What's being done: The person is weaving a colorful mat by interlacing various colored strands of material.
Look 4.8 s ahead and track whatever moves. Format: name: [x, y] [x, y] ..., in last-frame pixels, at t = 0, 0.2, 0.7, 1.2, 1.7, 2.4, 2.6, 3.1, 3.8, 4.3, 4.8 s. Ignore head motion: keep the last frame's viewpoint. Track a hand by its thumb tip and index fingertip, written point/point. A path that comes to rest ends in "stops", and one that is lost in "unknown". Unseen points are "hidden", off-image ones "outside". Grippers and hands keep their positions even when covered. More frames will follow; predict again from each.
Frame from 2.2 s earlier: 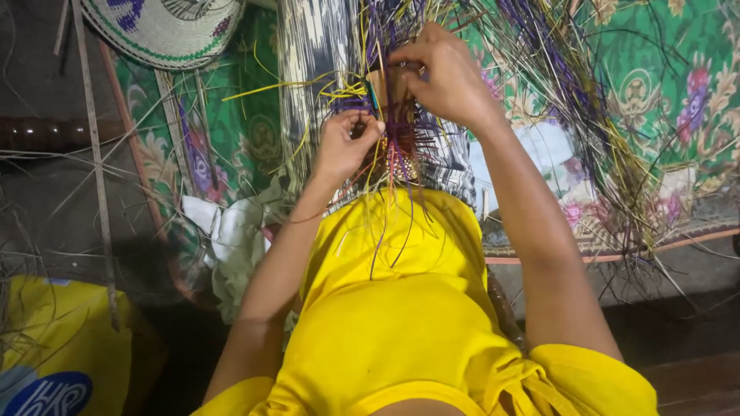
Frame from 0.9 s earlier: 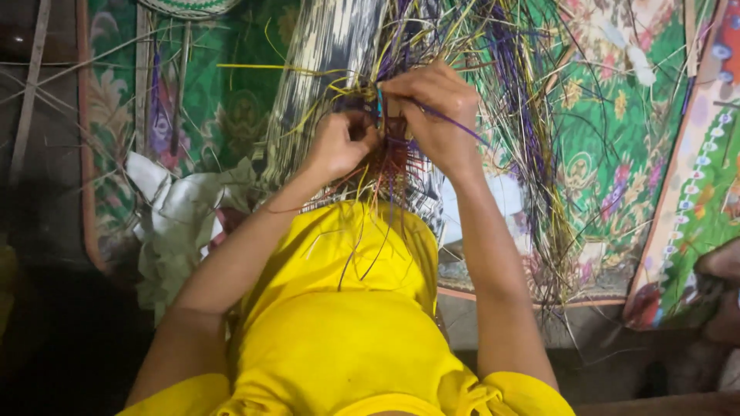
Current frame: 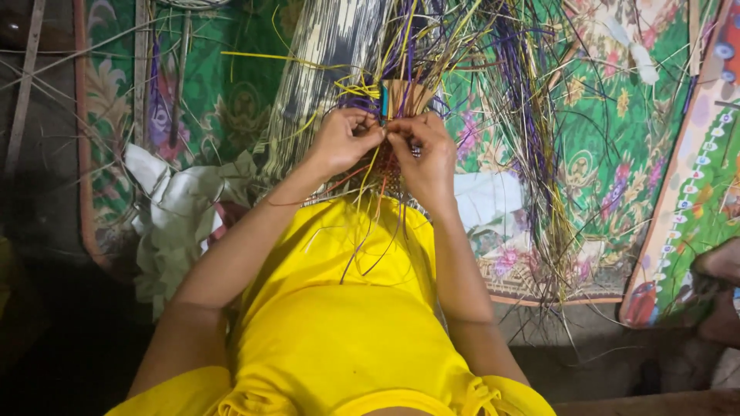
right hand: [388, 136]/[389, 126] [424, 117]/[419, 109] [401, 118]/[402, 95] [426, 112]/[410, 105] [403, 128]/[401, 119] [424, 224]/[411, 225] [392, 228]/[383, 234] [457, 216]/[445, 204] [394, 103]/[400, 88] [417, 109]/[415, 103] [378, 164]/[375, 166]

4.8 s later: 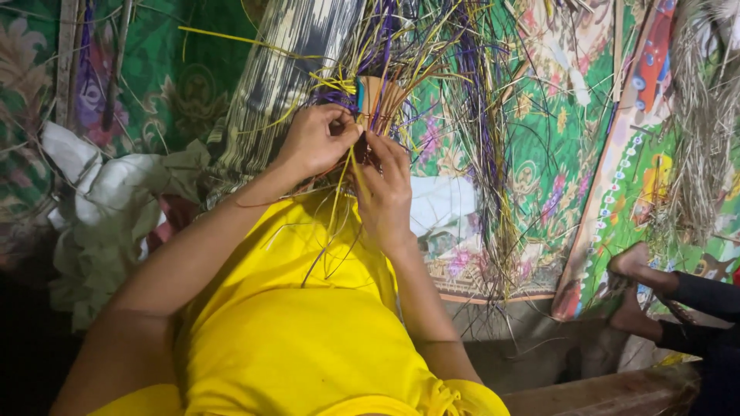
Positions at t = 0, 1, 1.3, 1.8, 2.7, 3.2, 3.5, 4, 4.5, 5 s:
right hand: [354, 161]/[350, 162] [365, 115]/[360, 68] [442, 10]/outside [367, 159]/[368, 140] [370, 145]/[368, 143] [374, 71]/[382, 64] [391, 43]/[393, 39] [381, 69]/[399, 55] [427, 52]/[440, 52] [324, 230]/[324, 236]

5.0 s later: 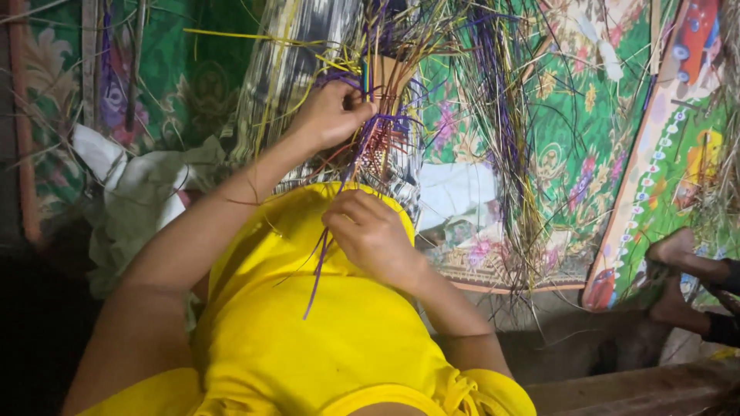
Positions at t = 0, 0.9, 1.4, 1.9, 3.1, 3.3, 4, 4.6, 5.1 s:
left hand: [373, 115]/[359, 118] [363, 112]/[348, 115] [371, 112]/[355, 116] [368, 104]/[352, 108] [370, 105]/[347, 109] [373, 104]/[348, 109] [372, 107]/[347, 109] [369, 109]/[351, 112] [372, 109]/[349, 119]
right hand: [327, 219]/[327, 224] [373, 126]/[369, 122] [390, 112]/[379, 115] [379, 59]/[389, 55] [393, 67]/[391, 60] [396, 64]/[398, 65] [387, 62]/[392, 52] [399, 98]/[406, 80] [413, 74]/[410, 87]

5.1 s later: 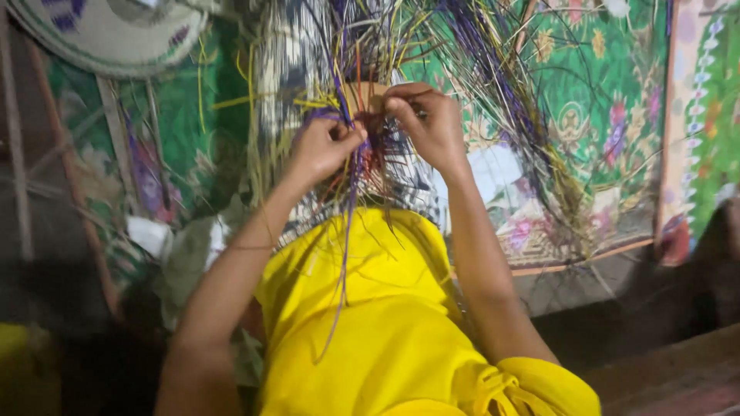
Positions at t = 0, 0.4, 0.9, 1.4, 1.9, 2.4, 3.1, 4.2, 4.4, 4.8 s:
left hand: [364, 136]/[347, 150] [362, 141]/[348, 150] [365, 142]/[345, 151] [364, 142]/[344, 150] [363, 140]/[343, 148] [365, 141]/[345, 148] [369, 140]/[348, 147] [372, 154]/[343, 155] [365, 149]/[338, 151] [362, 144]/[343, 138]
right hand: [388, 99]/[390, 110] [396, 126]/[379, 121] [392, 137]/[409, 116] [369, 121]/[375, 111] [374, 162]/[376, 162] [378, 163]/[377, 164] [387, 143]/[388, 134] [390, 144]/[376, 144] [387, 140]/[386, 117] [382, 152]/[386, 141]

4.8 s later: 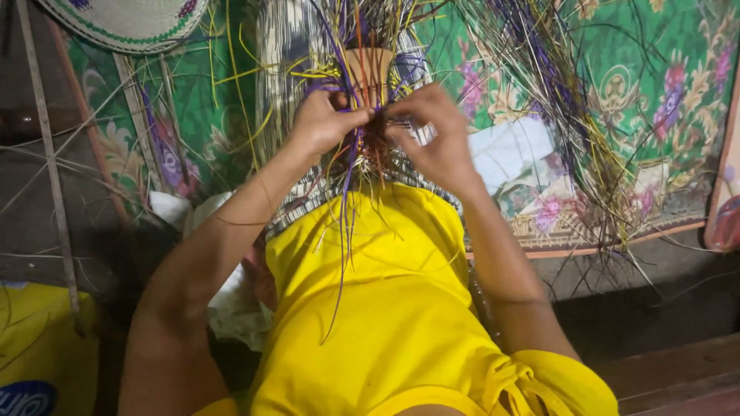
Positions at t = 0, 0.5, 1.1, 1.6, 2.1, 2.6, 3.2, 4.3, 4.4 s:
left hand: [368, 117]/[347, 110] [371, 116]/[345, 107] [369, 117]/[356, 117] [369, 114]/[355, 111] [373, 120]/[340, 95] [380, 111]/[370, 96] [380, 112]/[342, 96] [381, 111]/[347, 118] [381, 108]/[349, 117]
right hand: [387, 126]/[390, 113] [381, 155]/[378, 117] [387, 133]/[384, 122] [381, 147]/[382, 118] [387, 93]/[388, 94] [370, 62]/[376, 56] [383, 94]/[385, 84] [410, 103]/[410, 101] [404, 108]/[404, 101]

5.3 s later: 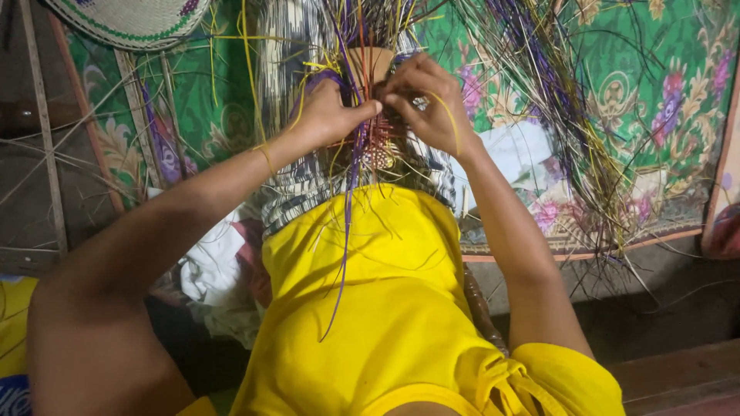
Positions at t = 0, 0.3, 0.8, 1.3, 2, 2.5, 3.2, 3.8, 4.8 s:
colorful woven piece on a tan form: [372, 109] [371, 106] [373, 113] [344, 148] [347, 157] [373, 160] [381, 159] [388, 158] [389, 152]
left hand: [379, 110]/[345, 100] [375, 109]/[361, 110] [397, 113]/[359, 114] [357, 165]/[321, 145] [364, 177]/[316, 145] [392, 177]/[352, 144] [381, 169]/[367, 155] [370, 157]/[363, 157] [369, 152]/[361, 152]
right hand: [386, 95]/[388, 93] [378, 76]/[379, 72] [380, 147]/[383, 148] [381, 155]/[373, 143] [364, 176]/[365, 166] [395, 168]/[399, 172] [286, 211]/[290, 202] [426, 174]/[421, 168] [501, 121]/[513, 111]

